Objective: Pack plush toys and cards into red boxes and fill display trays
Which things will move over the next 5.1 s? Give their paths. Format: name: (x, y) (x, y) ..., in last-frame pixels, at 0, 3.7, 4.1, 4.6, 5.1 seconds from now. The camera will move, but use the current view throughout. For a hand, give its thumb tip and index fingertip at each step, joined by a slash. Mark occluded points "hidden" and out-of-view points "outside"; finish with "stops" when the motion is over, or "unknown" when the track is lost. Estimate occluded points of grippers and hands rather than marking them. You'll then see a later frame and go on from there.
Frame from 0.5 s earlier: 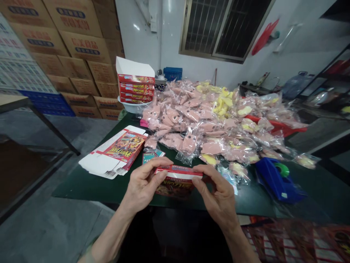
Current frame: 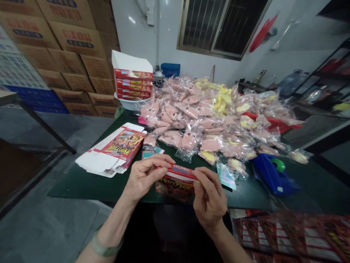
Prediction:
red printed box: (176, 183) (182, 170) (184, 174) stops
left hand: (166, 170)/(170, 169) (182, 169)/(176, 164) (180, 172)/(177, 162) (179, 175)/(175, 160) (182, 174)/(191, 166)
right hand: (198, 183)/(194, 173) (297, 193)/(294, 198) (212, 182)/(214, 177) (191, 168)/(200, 162) (189, 170)/(203, 160)

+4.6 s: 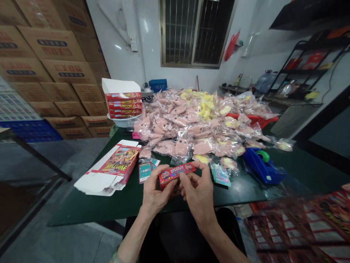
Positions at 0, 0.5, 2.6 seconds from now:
white and red display tray: (122, 90) (122, 90) (155, 101)
left hand: (173, 180)/(167, 167) (174, 179)/(181, 170) (141, 126)/(142, 128)

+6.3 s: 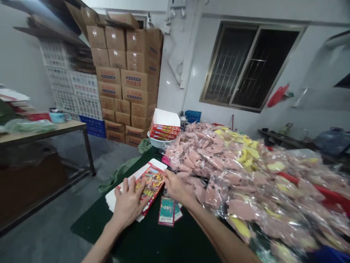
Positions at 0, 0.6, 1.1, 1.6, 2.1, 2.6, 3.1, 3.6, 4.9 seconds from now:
red printed box: (148, 183) (139, 192) outside (221, 255) outside outside outside outside outside
left hand: (146, 195)/(145, 181) (147, 200)/(132, 178) (195, 243)/(189, 230) (199, 253)/(192, 230) (195, 246)/(188, 215) (201, 226)/(200, 218) (207, 235)/(202, 224) (203, 254)/(212, 249) outside/(227, 259)

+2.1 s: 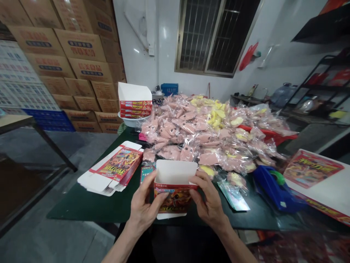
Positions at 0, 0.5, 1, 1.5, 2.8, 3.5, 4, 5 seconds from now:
red printed box: (175, 194) (180, 193) (181, 196) (180, 199) (184, 197) (188, 190) (191, 189) hidden
left hand: (164, 193)/(155, 174) (162, 178)/(164, 173) (165, 182)/(162, 175) (161, 195)/(168, 189) (180, 204)/(181, 192) (179, 193)/(186, 183) (177, 187)/(183, 181) unknown
right hand: (193, 190)/(189, 180) (200, 188)/(197, 184) (202, 196)/(203, 183) (201, 204)/(197, 191) (205, 195)/(202, 189) (197, 193)/(188, 179) (215, 194)/(220, 174) (299, 176)/(301, 177)

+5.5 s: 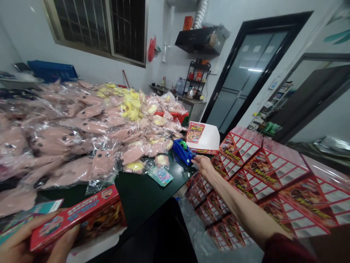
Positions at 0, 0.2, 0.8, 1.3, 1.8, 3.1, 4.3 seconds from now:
red printed box: hidden hidden (75, 235) (72, 242) (85, 229) outside (73, 255)
bagged pink plush toy: hidden hidden hidden hidden hidden (113, 161) (41, 262)
right hand: (195, 152)/(194, 152) (192, 153)/(193, 153) (135, 210)/(136, 201) (71, 234)/(103, 189) (95, 235)/(109, 207) (99, 158)/(112, 160) (90, 237)/(65, 241)

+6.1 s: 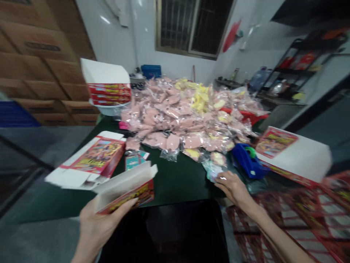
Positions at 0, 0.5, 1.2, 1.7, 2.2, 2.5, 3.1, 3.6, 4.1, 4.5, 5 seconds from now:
red printed box: (127, 191) (58, 208) (16, 239) (20, 243) (93, 201) (137, 194) (130, 190) (146, 181) (144, 185) (141, 185) (141, 187)
shiny turquoise card packet: (214, 172) (195, 158) hidden hidden hidden hidden hidden hidden hidden hidden hidden
teal card with red border: (132, 162) (132, 162) (129, 167) (128, 168) (155, 149) hidden hidden hidden hidden hidden hidden
left hand: (131, 198)/(119, 195) (74, 205)/(51, 198) (30, 234)/outside (36, 238)/(7, 232) (96, 211)/(87, 203) (138, 203)/(133, 188) (139, 199)/(122, 178) (133, 187)/(134, 175) (126, 176)/(118, 162) (118, 182)/(123, 183) (128, 179)/(131, 175)
right hand: (215, 181)/(214, 182) (203, 162)/(199, 156) (132, 177)/(137, 170) (129, 178)/(136, 178) (162, 149)/(160, 134) (165, 174)/(145, 170) (143, 200)/(133, 184) (164, 174)/(165, 161) (167, 173)/(167, 160) (164, 187)/(157, 176) (161, 181)/(156, 176)

